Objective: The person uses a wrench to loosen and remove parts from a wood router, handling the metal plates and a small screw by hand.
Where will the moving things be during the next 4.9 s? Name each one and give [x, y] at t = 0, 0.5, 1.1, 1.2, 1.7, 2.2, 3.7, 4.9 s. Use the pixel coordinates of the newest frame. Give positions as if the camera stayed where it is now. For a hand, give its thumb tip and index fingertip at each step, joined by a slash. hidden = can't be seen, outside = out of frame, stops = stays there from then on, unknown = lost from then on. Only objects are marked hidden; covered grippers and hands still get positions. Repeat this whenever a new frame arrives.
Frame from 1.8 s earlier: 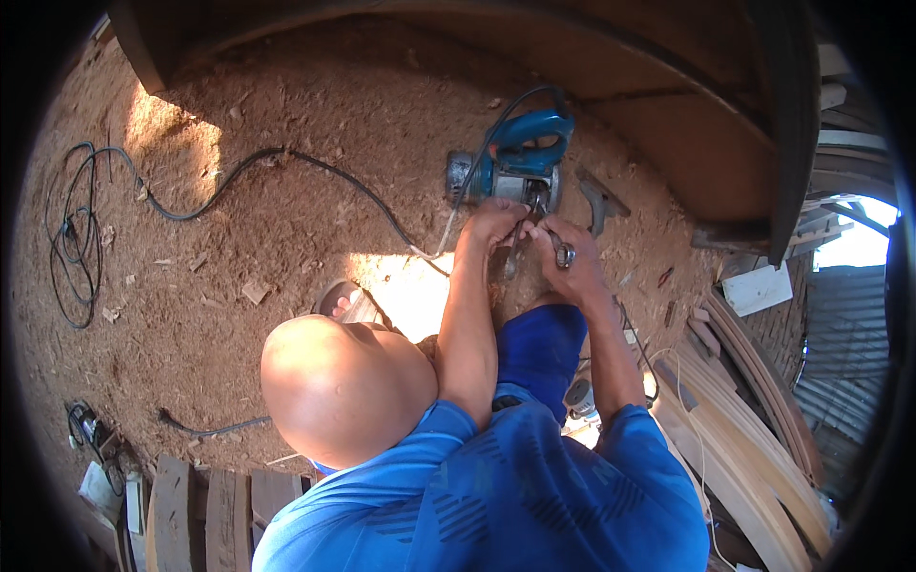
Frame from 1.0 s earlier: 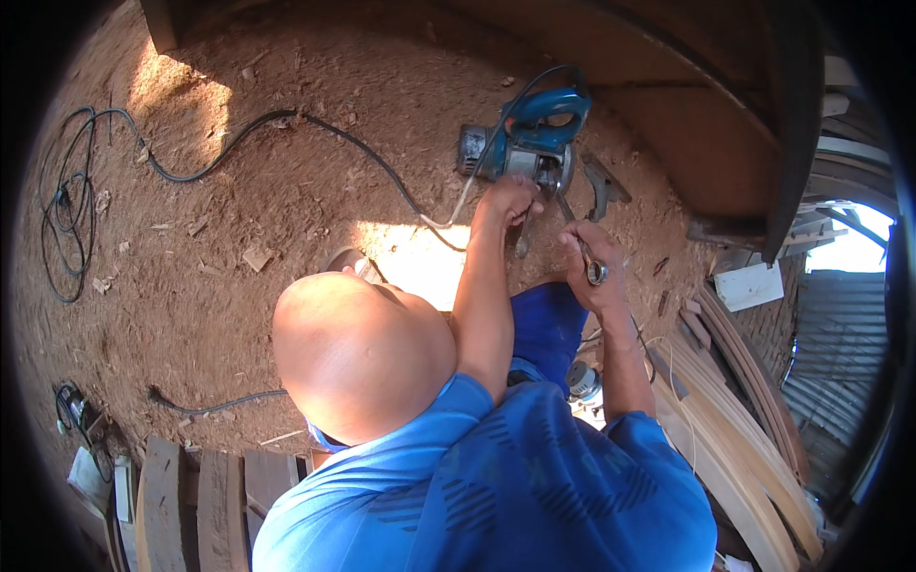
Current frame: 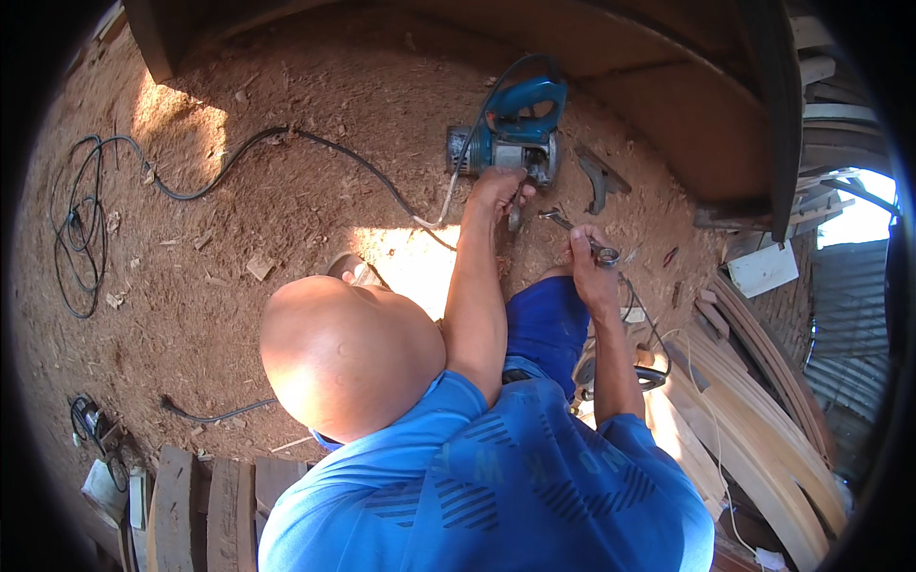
steel combination wrench: [581, 237] [573, 212] [555, 184] [555, 183] [561, 169] [543, 207] [586, 231] [569, 220]
steel combination wrench: [517, 204] [515, 220] [515, 202] [515, 200] [520, 223] [508, 225] [514, 200] [518, 199]
left hand: [524, 173]/[527, 179] [524, 199]/[527, 195] [511, 213]/[515, 192] [513, 214]/[516, 192] [526, 199]/[532, 194] [528, 188]/[528, 200] [522, 168]/[525, 175] [524, 169]/[527, 182]
right hand: [575, 232]/[570, 239] [572, 221]/[571, 213] [550, 182]/[548, 175] [552, 180]/[550, 173] [554, 170]/[551, 163] [538, 200]/[533, 192] [573, 232]/[575, 223] [564, 222]/[567, 211]

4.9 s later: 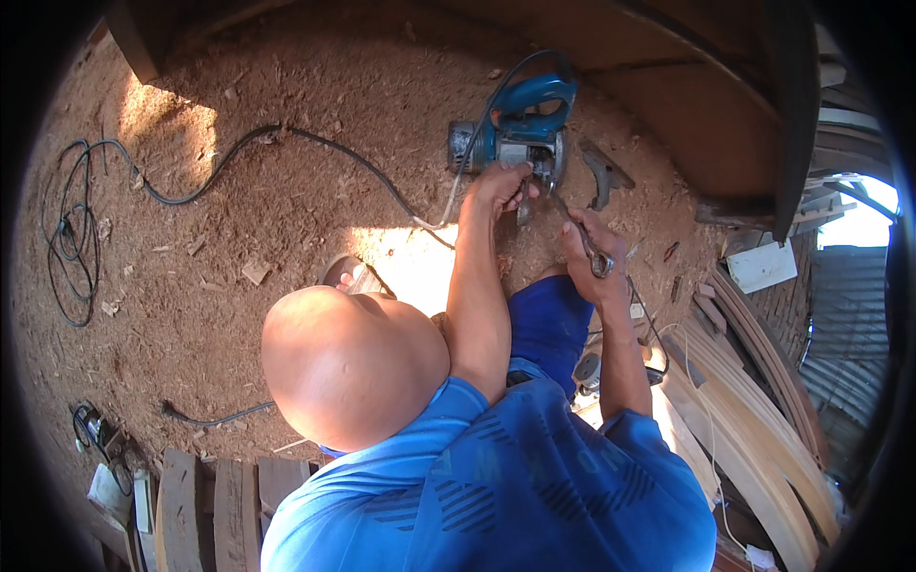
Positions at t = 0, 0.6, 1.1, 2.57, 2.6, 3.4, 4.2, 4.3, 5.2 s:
teal wood router: [514, 137] [514, 137] [514, 137] [513, 139] [516, 139] [516, 137] [528, 137] [524, 136] [567, 122]
steel combination wrench: [577, 227] [584, 220] [580, 235] [534, 238] stops
steel combination wrench: [524, 202] [523, 207] [522, 229] [501, 215] stops
left hand: [530, 167]/[532, 181] [531, 171]/[532, 180] [518, 246]/[520, 251] [538, 189]/[528, 158] [540, 189]/[530, 157] [546, 191]/[531, 150] [506, 126]/[490, 127] [518, 121]/[486, 107] [555, 57]/[506, 51]
right hand: [571, 228]/[574, 216] [576, 218]/[579, 204] [574, 224]/[576, 225] [559, 152]/[547, 150] [560, 152]/[549, 149] [559, 148]/[552, 148] [562, 151]/[554, 148] [562, 153]/[554, 150] [591, 128]/[590, 120]

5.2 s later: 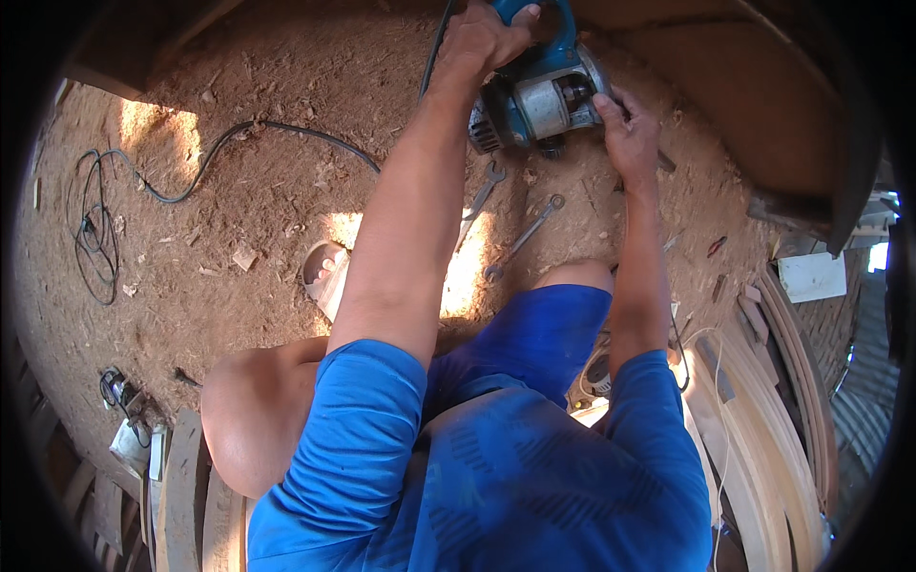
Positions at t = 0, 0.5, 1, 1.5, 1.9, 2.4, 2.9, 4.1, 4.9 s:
teal wood router: [534, 92] [543, 73] [544, 77] [544, 79] [539, 80] [532, 83] [531, 82] [514, 103] [496, 103]
steel combination wrench: [524, 237] [524, 237] [524, 237] [524, 237] [524, 237] [524, 237] [524, 237] [534, 230] [528, 201]
left hand: [537, 10]/[484, 10] outside outside outside outside [560, 1]/outside outside [532, 53]/[496, 35] [477, 213]/[466, 216]
right hand: [597, 97]/[600, 87] [616, 64]/[610, 55] [620, 71]/[610, 60] [617, 82]/[602, 78] [596, 86]/[586, 83] [586, 94]/[573, 86] [583, 89]/[574, 78] [520, 234]/[536, 240] [530, 207]/[535, 189]

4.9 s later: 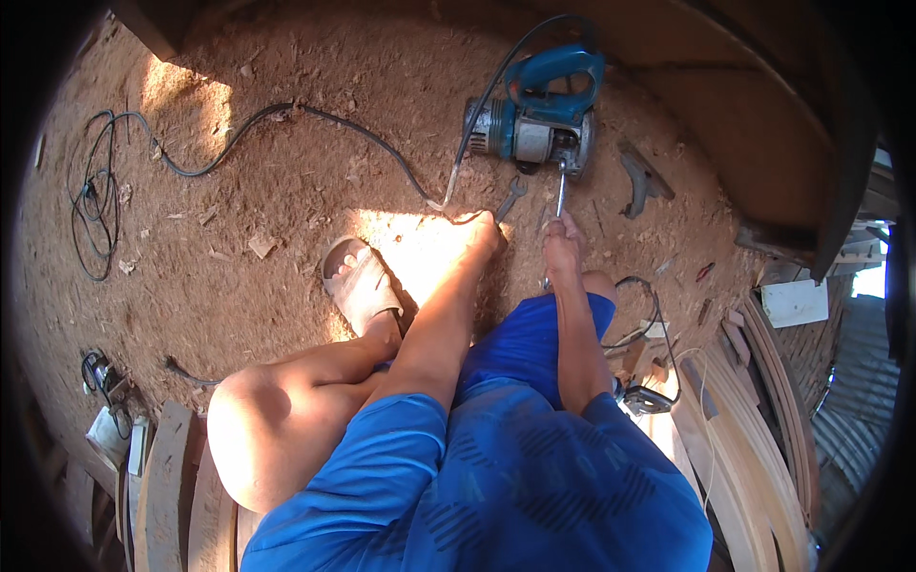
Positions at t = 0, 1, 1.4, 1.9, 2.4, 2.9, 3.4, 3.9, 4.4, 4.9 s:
steel combination wrench: [558, 217] [552, 241] [571, 250] [570, 218] [585, 227] [560, 225] [557, 223] [556, 221] [551, 221] [549, 231]
steel combination wrench: [499, 214] [519, 222] [518, 213] [510, 209] hidden hidden hidden hidden hidden hidden
left hand: [500, 226]/[487, 228] [556, 189]/[557, 185] [550, 202]/[549, 203] [526, 228]/[516, 218] [556, 168]/[561, 136] [562, 163]/[561, 151] stops
right hand: [552, 225]/[556, 209] [554, 251]/[546, 239] [584, 256]/[569, 230] [562, 227]/[562, 234] [582, 236]/[572, 232] [565, 210]/[556, 206] [563, 197]/[553, 204] [561, 197]/[555, 206] [559, 193]/[551, 203] [556, 208]/[551, 198]

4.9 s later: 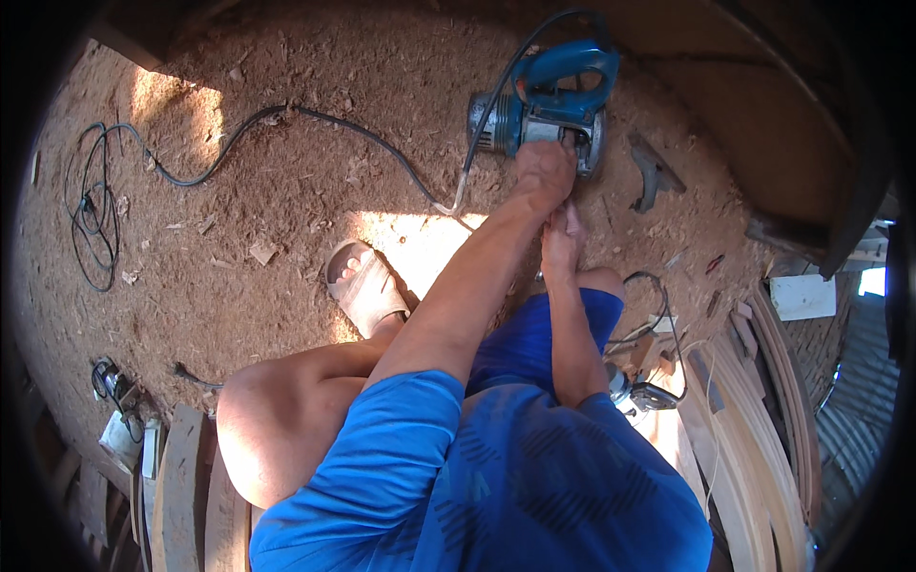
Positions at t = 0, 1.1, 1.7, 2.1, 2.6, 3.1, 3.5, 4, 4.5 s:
steel combination wrench: [552, 229] [554, 222] [559, 216] [560, 219] [553, 217] [562, 218] [552, 224] [537, 247] [550, 234]
right hand: [559, 202]/[554, 191] [565, 189]/[557, 178] [570, 185]/[559, 180] [574, 179]/[561, 179] [573, 178]/[562, 182] [568, 184]/[559, 183] [569, 180]/[557, 176] [549, 200]/[539, 202] [564, 191]/[561, 178]

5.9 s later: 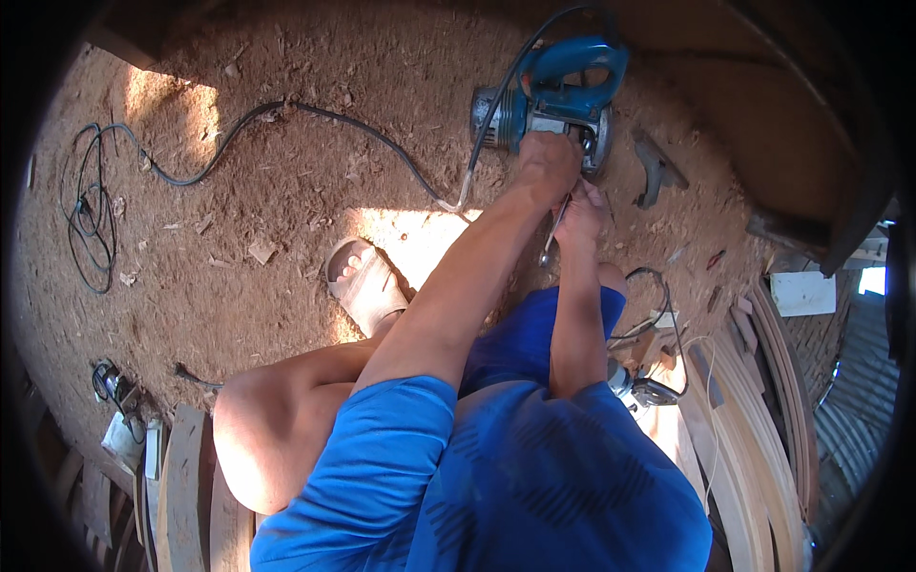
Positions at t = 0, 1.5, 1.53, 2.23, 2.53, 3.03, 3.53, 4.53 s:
steel combination wrench: [563, 214] [558, 241] [560, 236] [563, 212] [561, 209] [570, 209] [559, 207] [558, 197]
steel combination wrench: hidden [529, 248] [529, 248] [529, 248] [529, 248] [529, 248] [529, 220] [521, 218]
left hand: [567, 168]/[565, 141] [564, 150]/[561, 141] [564, 150]/[561, 141] [561, 158]/[560, 141] [564, 160]/[562, 153] [558, 168]/[558, 160] [528, 234]/[522, 230] [513, 235]/[502, 229]
right hand: [578, 170]/[573, 175] [550, 239]/[552, 231] [553, 237]/[558, 226] [562, 192]/[559, 184] [564, 185]/[557, 185] [569, 190]/[568, 180] [561, 184]/[559, 175] [557, 180]/[552, 171]

